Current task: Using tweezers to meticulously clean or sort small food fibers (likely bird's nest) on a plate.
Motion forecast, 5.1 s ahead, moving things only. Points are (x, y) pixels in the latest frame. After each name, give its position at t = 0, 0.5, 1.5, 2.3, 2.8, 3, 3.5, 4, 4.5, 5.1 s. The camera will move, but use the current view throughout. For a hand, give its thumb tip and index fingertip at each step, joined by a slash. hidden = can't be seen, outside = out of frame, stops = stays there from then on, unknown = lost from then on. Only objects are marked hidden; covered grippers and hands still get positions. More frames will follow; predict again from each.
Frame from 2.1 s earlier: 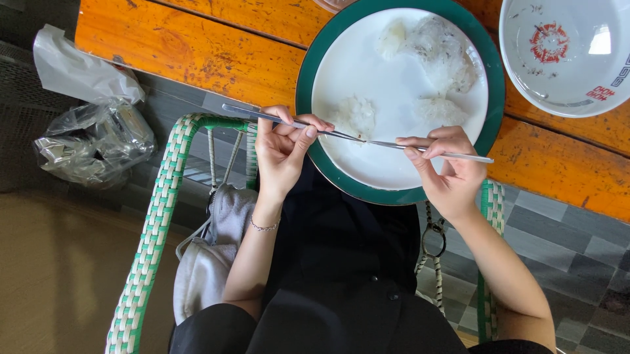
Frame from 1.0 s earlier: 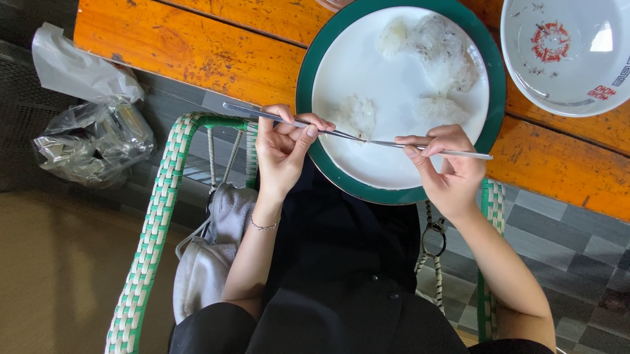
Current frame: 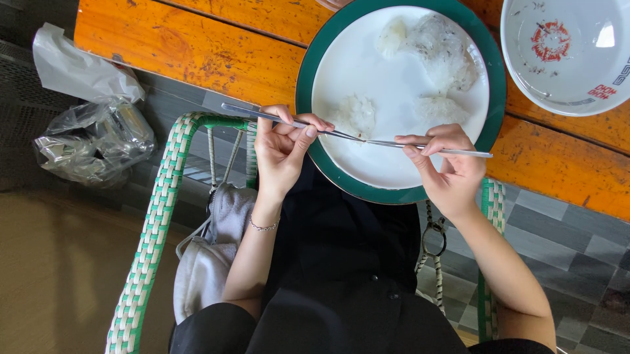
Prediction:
metal tweezers: (292, 123) (292, 123) (292, 123) (292, 123) (291, 123) (291, 123) (289, 122) (287, 127) (309, 151) (312, 157)
metal tweezers: (429, 148) (430, 149) (429, 148) (429, 147) (431, 148) (429, 147) (442, 143) (465, 142) (538, 178) (532, 179)
tiny bird's nest fiber: hidden hidden hidden hidden hidden hidden (366, 134) (380, 130) (428, 156) (432, 166)
left hand: (313, 127)/(294, 120) (313, 128)/(293, 122) (313, 127)/(294, 120) (313, 128)/(293, 121) (311, 127)/(291, 122) (312, 127)/(292, 122) (306, 123)/(285, 120) (299, 128)/(272, 128) (318, 155)/(282, 159) (324, 162)/(285, 165)
right hand: (409, 146)/(424, 153) (410, 146)/(425, 153) (409, 145)/(423, 151) (409, 146)/(425, 153) (410, 145)/(426, 153) (409, 146)/(424, 151) (422, 140)/(441, 146) (443, 138)/(469, 145) (531, 177)/(560, 184) (527, 174)/(553, 187)

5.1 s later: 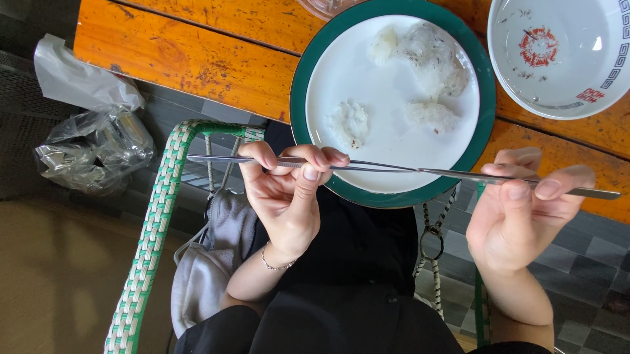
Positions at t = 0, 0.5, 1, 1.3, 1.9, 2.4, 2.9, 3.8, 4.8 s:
metal tweezers: (519, 182) (517, 180) (517, 183) (520, 199) (609, 86) (614, 92) (533, 204) (525, 197) (527, 199)
tiny bird's nest fiber: (419, 170) (417, 168) (415, 166) (416, 164) (406, 159) (410, 158) (422, 172) stops
left hand: (313, 167)/(276, 171) (312, 166)/(274, 172) (311, 163)/(274, 169) (312, 163)/(275, 167) (304, 158)/(270, 163) (309, 157)/(274, 162) (318, 167)/(281, 170) stops
right hand: (513, 177)/(540, 189) (511, 177)/(539, 187) (512, 176)/(538, 192) (515, 194)/(543, 212) (602, 79)/(607, 100) (604, 79)/(620, 94) (528, 198)/(548, 214) (514, 192)/(539, 205) (519, 192)/(540, 209)

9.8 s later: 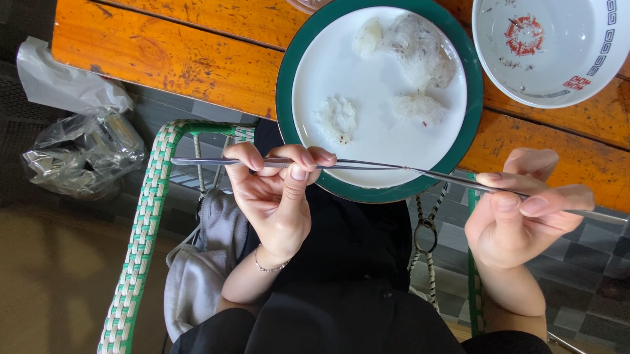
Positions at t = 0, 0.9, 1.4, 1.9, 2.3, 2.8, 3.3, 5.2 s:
metal tweezers: (287, 163) (288, 162) (286, 163) (289, 166) (287, 170) (291, 170) (291, 170) (204, 154)
metal tweezers: (517, 194) (542, 178) (595, 84) (560, 141) (524, 200) (515, 195) (517, 195) hidden
tiny bird's nest fiber: (406, 167) (406, 166) (405, 165) (409, 170) (409, 175) (412, 176) (416, 177) hidden
left hand: (300, 166)/(262, 171) (301, 166)/(263, 170) (300, 166)/(262, 171) (301, 170)/(263, 175) (300, 174)/(262, 178) (303, 175)/(266, 179) (305, 176)/(267, 178) (216, 151)/(184, 163)
right hand: (508, 188)/(530, 206) (535, 163)/(555, 183) (585, 69)/(593, 81) unknown

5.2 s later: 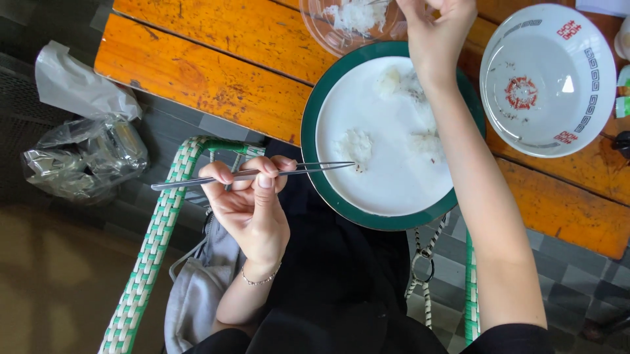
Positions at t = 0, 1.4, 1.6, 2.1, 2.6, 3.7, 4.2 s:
metal tweezers: (253, 175) (301, 157) (304, 157) (301, 156) (299, 154) (293, 153) (299, 152)
left hand: (265, 173)/(235, 181) (320, 159)/(308, 155) (321, 159)/(312, 155) (318, 159)/(308, 155) (317, 157)/(304, 152) (313, 156)/(295, 154) (319, 156)/(304, 152)

